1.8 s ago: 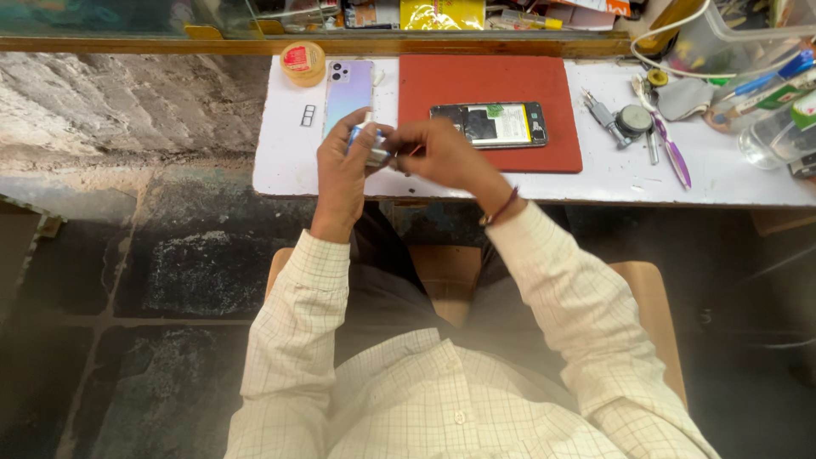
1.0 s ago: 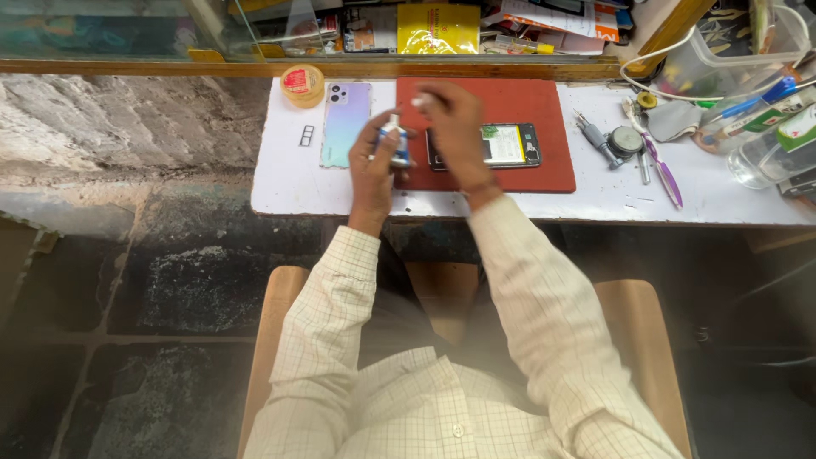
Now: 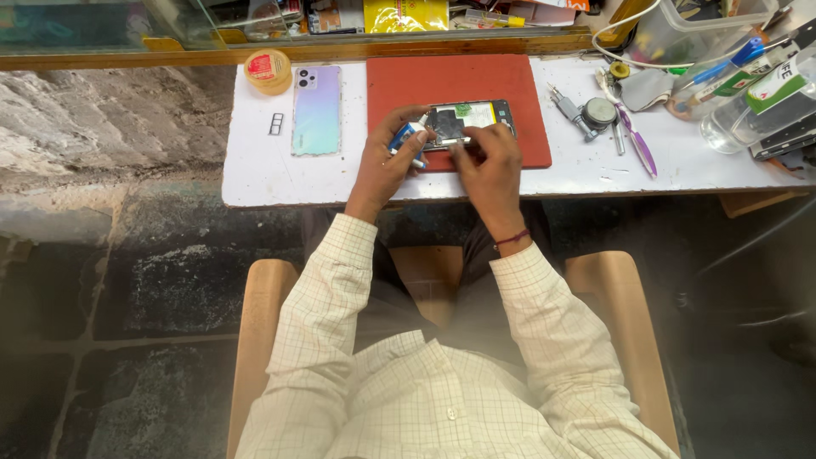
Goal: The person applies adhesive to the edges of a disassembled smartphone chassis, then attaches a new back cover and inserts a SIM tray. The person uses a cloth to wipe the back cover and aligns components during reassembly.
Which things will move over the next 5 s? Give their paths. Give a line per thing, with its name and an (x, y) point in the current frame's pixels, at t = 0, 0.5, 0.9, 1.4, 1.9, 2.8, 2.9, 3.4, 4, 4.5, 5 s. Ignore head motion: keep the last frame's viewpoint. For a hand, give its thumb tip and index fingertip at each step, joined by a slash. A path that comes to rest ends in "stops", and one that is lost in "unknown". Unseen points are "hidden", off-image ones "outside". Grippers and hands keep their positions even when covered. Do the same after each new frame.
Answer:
blue and white adhesive tube: (407, 139) (409, 139) (407, 139) (407, 140) (407, 143) (410, 150) (408, 148) (519, 110) (670, 141) (678, 141) (678, 141)
small white tube cap: (465, 140) (483, 139) (475, 128) (475, 128) (473, 115) hidden hidden hidden hidden hidden hidden
left hand: (425, 134)/(427, 111) (426, 135)/(429, 114) (427, 136)/(429, 116) (427, 137)/(430, 117) (428, 140)/(430, 120) (431, 149)/(416, 117) (429, 146)/(415, 116) (415, 135)/(407, 102) (349, 144)/(281, 123) (347, 146)/(316, 139) (340, 143)/(312, 110)
right hand: (455, 149)/(464, 136) (457, 123)/(454, 104) (446, 116)/(442, 106) (447, 113)/(444, 107) (445, 112)/(440, 106) (428, 120)/(441, 132) (427, 117)/(438, 128) (512, 118)/(526, 102) (693, 115)/(691, 133) (638, 127)/(672, 98) (463, 148)/(474, 79)

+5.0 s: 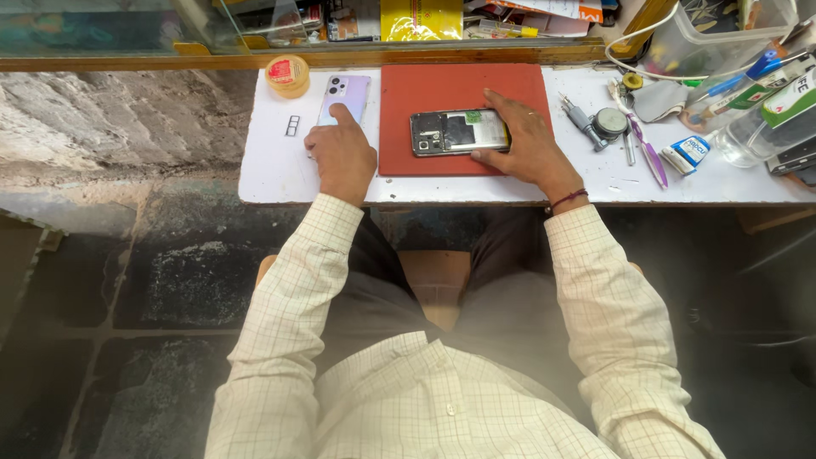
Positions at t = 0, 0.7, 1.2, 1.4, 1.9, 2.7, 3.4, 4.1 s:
open smartphone chassis: (467, 133) (475, 117) (472, 109) (471, 107) (471, 107) (465, 101) (461, 91) (461, 91)
phone back cover, purple-blue outside and grey inside: (340, 116) (346, 109) (389, 145) (414, 153) (451, 170) (456, 181) (477, 173) (473, 172)
left hand: (354, 148)/(328, 116) (327, 153)/(326, 130) (392, 193)/(388, 179) (432, 197)/(422, 182) (415, 138)/(413, 132) (400, 142)/(409, 149) (447, 301)/(438, 291) (446, 245)/(433, 230)
right hand: (473, 156)/(486, 89) (476, 143)/(506, 79) (468, 130)/(497, 77) (440, 199)/(448, 149) (474, 179)/(470, 161) (475, 122)/(488, 72) (466, 159)/(462, 145) (467, 154)/(463, 139)

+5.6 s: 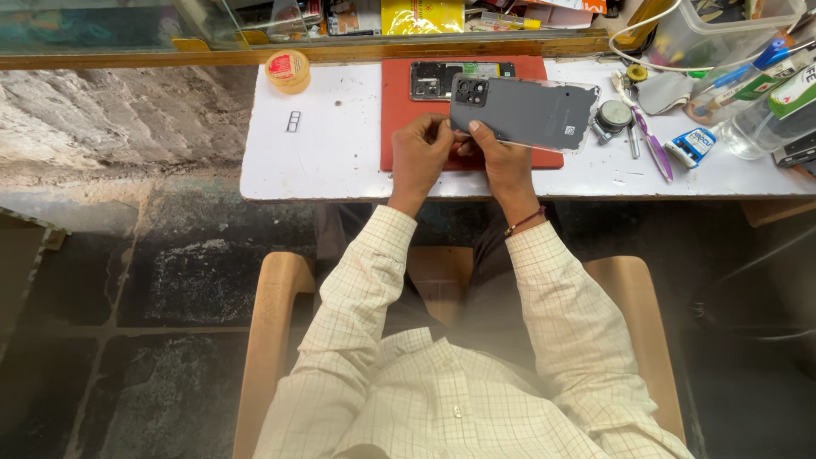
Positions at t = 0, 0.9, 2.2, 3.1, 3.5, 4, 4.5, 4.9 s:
phone back cover, purple-blue outside and grey inside: (524, 112) (524, 112) (529, 109) (507, 121) (486, 134) (511, 118) (519, 111) (519, 111)
left hand: (448, 122)/(455, 123) (445, 118)/(452, 115) (440, 120)/(441, 121) (442, 130)/(435, 136) (440, 133)/(435, 135) (442, 131)/(436, 138) (445, 138)/(443, 140) (436, 122)/(437, 119)
right hand: (474, 124)/(469, 118) (475, 120)/(466, 118) (483, 116)/(474, 107) (465, 130)/(467, 124) (456, 138)/(458, 128) (467, 125)/(465, 117) (475, 118)/(466, 113) (473, 121)/(467, 112)

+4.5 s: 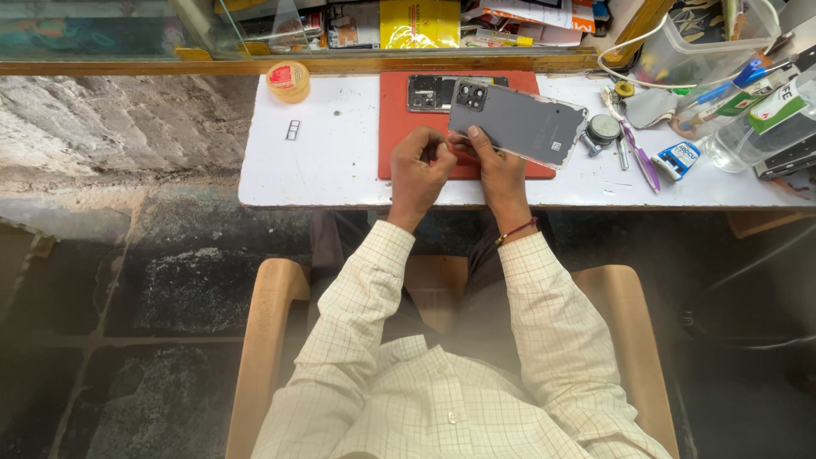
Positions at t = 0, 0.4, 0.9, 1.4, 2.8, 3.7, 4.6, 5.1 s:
phone back cover, purple-blue outside and grey inside: (516, 122) (516, 122) (506, 126) (517, 121) (494, 119) (479, 116) stops
left hand: (444, 147)/(442, 149) (436, 131)/(437, 129) (439, 134)/(437, 135) (440, 132)/(439, 128) (426, 131)/(424, 140) (438, 145)/(432, 144) (447, 157)/(448, 143) (446, 137)/(438, 134)
right hand: (474, 128)/(465, 123) (472, 131)/(466, 122) (464, 140)/(459, 132) (475, 133)/(471, 121) (473, 153)/(464, 140) (457, 154)/(457, 137) (501, 135)/(458, 111) (511, 125)/(468, 116)

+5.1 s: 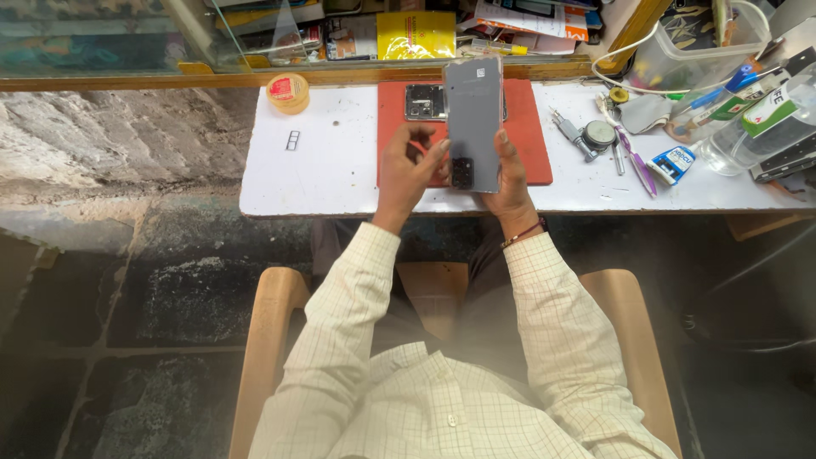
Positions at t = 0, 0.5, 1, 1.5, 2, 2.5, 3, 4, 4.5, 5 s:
phone back cover, purple-blue outside and grey inside: (474, 125) (463, 126) (470, 126) (460, 129) (453, 133) (439, 133) (455, 124) (501, 119) (521, 122) (502, 132)
left hand: (443, 142)/(435, 139) (439, 127)/(436, 134) (447, 129)/(444, 130) (418, 104)/(427, 122) (426, 119)/(431, 121) (415, 117)/(421, 122) (391, 118)/(397, 126) (438, 131)/(432, 135) (449, 131)/(451, 129) (443, 134)/(444, 142)
right hand: (506, 129)/(464, 121) (490, 136)/(456, 134) (504, 129)/(461, 123) (498, 132)/(454, 138) (478, 155)/(445, 139) (485, 168)/(439, 140) (500, 146)/(453, 133) (477, 133)/(472, 129) (481, 130)/(466, 126) (467, 140)/(458, 137)

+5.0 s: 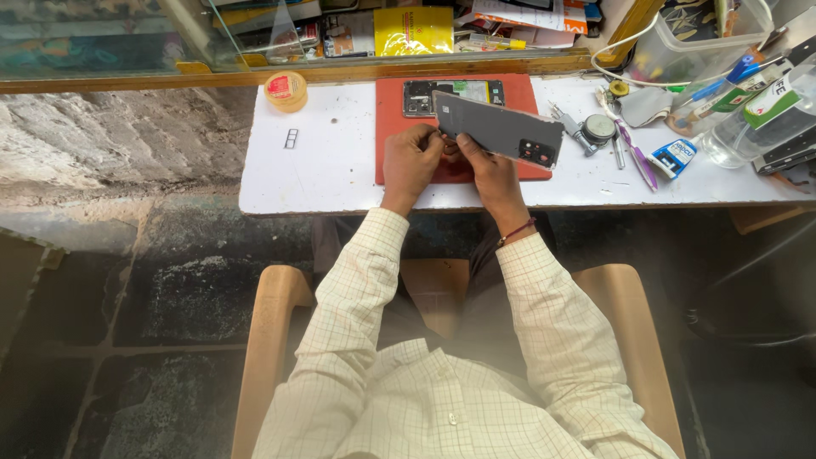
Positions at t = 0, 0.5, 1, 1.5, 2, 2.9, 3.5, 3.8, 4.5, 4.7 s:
phone back cover, purple-blue outside and grey inside: (497, 130) (488, 135) (516, 121) (500, 131) (499, 132) (491, 135) (513, 122) (508, 126) (501, 127) (511, 123)
right hand: (462, 138)/(453, 135) (460, 139)/(458, 131) (473, 128)/(465, 123) (462, 139)/(454, 133) (459, 138)/(452, 131) (458, 139)/(454, 133) (469, 133)/(462, 126) stops

